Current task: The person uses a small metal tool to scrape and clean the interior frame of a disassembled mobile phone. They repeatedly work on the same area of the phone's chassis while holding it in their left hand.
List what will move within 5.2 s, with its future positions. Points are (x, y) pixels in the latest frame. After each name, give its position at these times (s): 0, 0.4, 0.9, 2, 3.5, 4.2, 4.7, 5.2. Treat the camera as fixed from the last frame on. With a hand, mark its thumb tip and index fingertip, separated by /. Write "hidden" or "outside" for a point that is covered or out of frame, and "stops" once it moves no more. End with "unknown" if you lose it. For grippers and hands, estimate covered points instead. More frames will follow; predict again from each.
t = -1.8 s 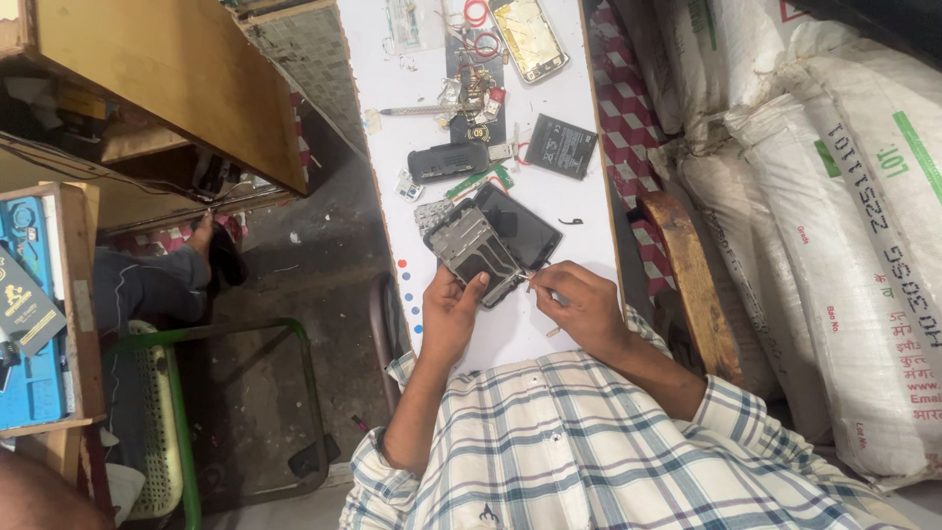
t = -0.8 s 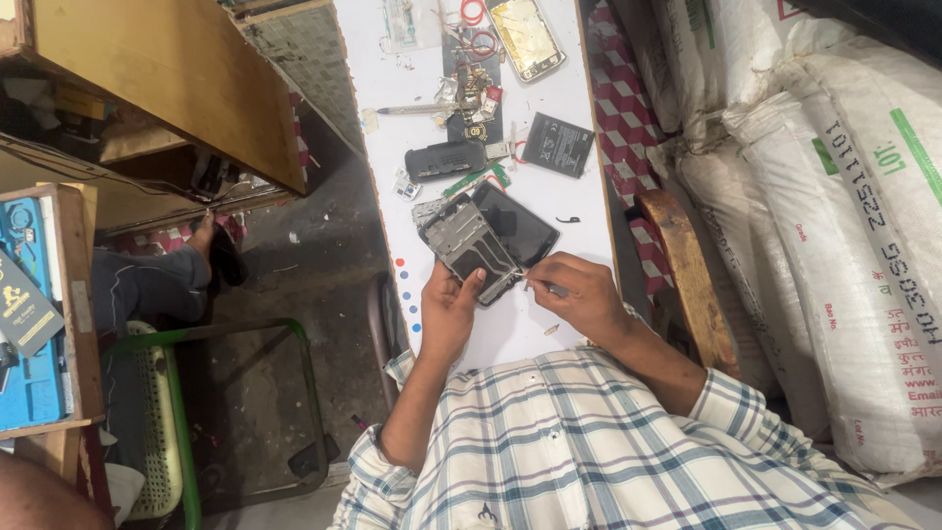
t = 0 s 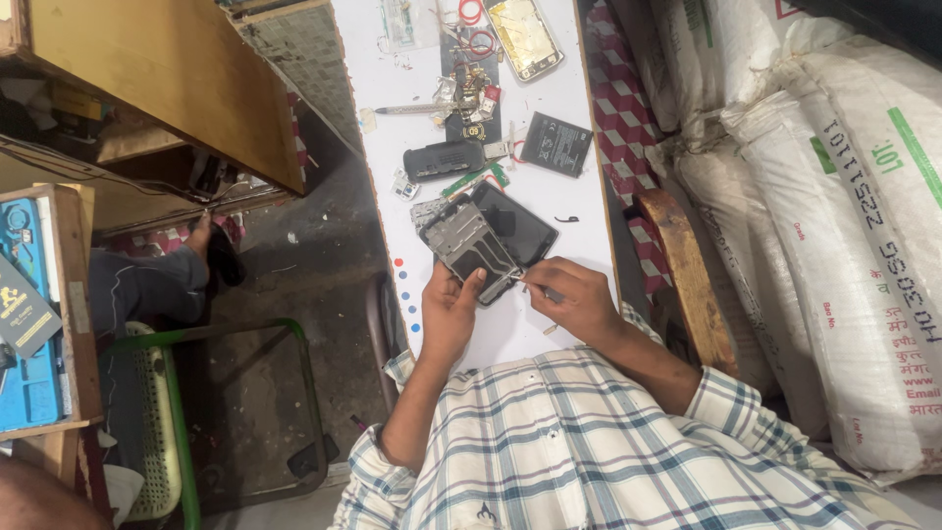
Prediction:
left hand: (480, 273)/(475, 250) (480, 273)/(474, 248) (481, 275)/(475, 253) (486, 282)/(488, 263) (485, 281)/(488, 269) stops

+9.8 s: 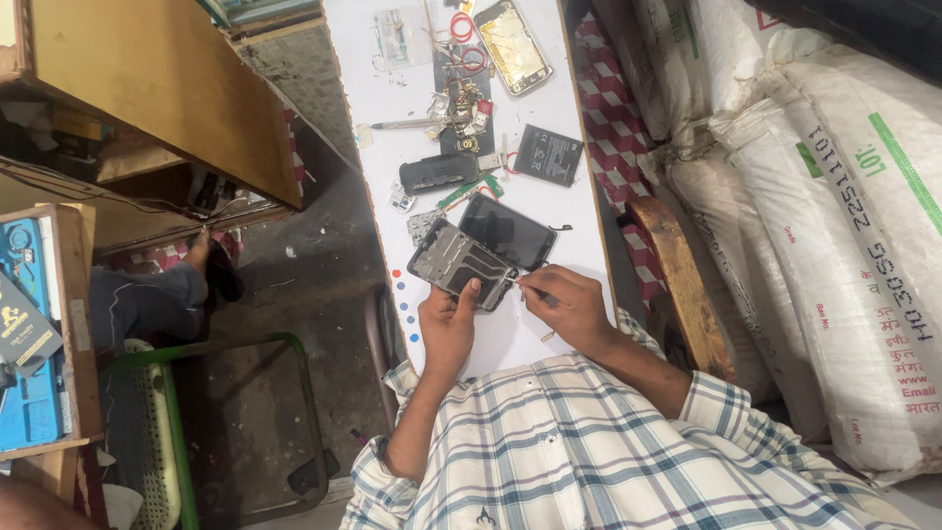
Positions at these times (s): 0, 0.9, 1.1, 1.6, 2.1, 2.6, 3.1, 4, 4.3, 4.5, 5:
gray metal phone chassis: (462, 264) (462, 262) (463, 263) (465, 265) (464, 266) (467, 261) (469, 264) (457, 261) (443, 259) (446, 261) (450, 264)
thin metal scraping tool: (534, 291) (542, 272) (546, 275) (558, 261) (544, 265) stops
left hand: (474, 282)/(475, 279) (474, 279)/(475, 270) (475, 279)/(474, 270) (484, 285)/(472, 264) (479, 284)/(472, 258) (479, 282)/(467, 251) (485, 284)/(485, 265) (472, 278)/(477, 254) (460, 274)/(467, 253) (465, 276)/(472, 252) (476, 304)/(479, 257)
right hand: (526, 289)/(521, 279) (540, 278)/(524, 272) (542, 283)/(529, 280) (558, 264)/(535, 254) (551, 266)/(532, 260) (557, 257)/(536, 255) (536, 266)/(530, 259) stops

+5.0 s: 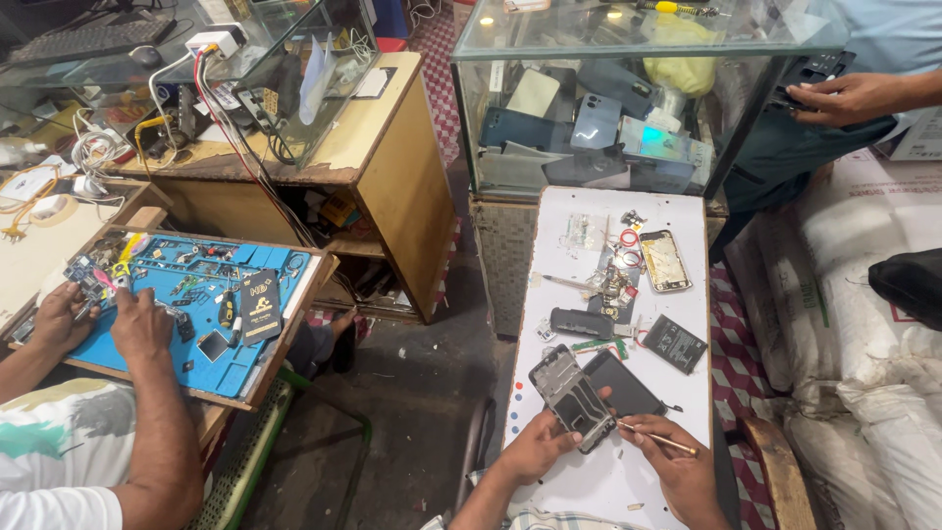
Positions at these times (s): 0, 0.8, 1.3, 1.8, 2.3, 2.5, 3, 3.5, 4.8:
gray metal phone chassis: (573, 397) (577, 399) (577, 396) (577, 395) (579, 396) (578, 396) (579, 396) (583, 398) (583, 415)
left hand: (585, 442)/(598, 403) (585, 447)/(595, 400) (591, 442)/(596, 395) (590, 443)/(592, 393) (591, 444)/(593, 395) (592, 444)/(593, 395) (590, 443)/(592, 394) (591, 446)/(599, 402) (598, 465)/(599, 394)
right hand: (639, 437)/(633, 427) (640, 441)/(633, 433) (638, 441)/(629, 429) (637, 437)/(636, 428) (636, 436)/(636, 428) (635, 436)/(635, 427) (633, 438)/(632, 433) (635, 438)/(643, 423) (643, 432)/(669, 399)

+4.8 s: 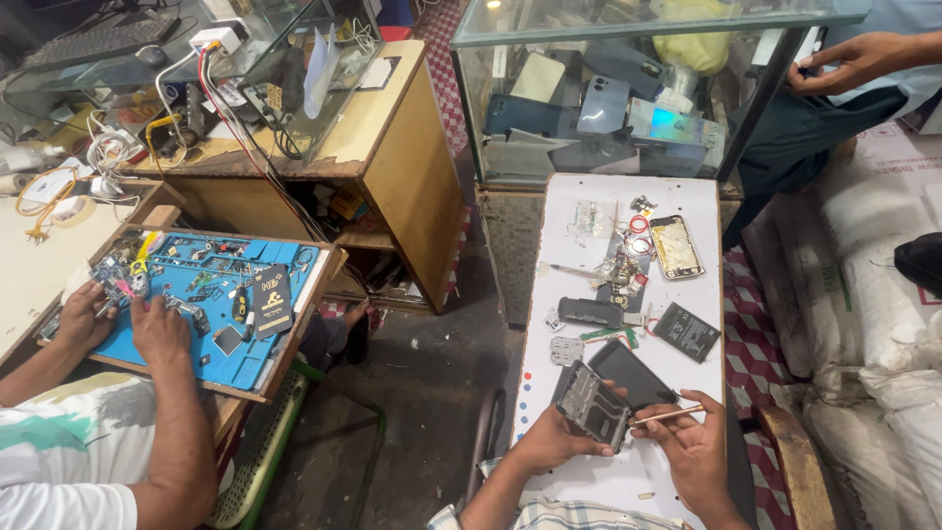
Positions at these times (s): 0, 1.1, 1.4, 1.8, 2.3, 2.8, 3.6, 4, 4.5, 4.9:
gray metal phone chassis: (592, 406) (588, 399) (583, 398) (580, 395) (585, 407) (585, 404) (584, 404) (581, 399) stops
thin metal scraping tool: (667, 415) (668, 410) (664, 412) (662, 408) (675, 425) (673, 425) (662, 414) (665, 414) (645, 409) (656, 415)
left hand: (608, 456)/(608, 385) (606, 446)/(601, 373) (605, 446)/(601, 376) (602, 443)/(599, 373) (610, 455)/(606, 386) (610, 448)/(611, 385) (611, 450)/(610, 384) (609, 448)/(605, 381) (597, 437)/(593, 375) (605, 443)/(602, 379)
right hand: (653, 423)/(680, 389) (653, 419)/(681, 386) (651, 420)/(679, 387) (650, 416)/(676, 383) (666, 433)/(699, 405) (659, 433)/(689, 403) (647, 422)/(682, 398) (646, 423)/(680, 396) (629, 413)/(658, 382) (638, 424)/(671, 395)

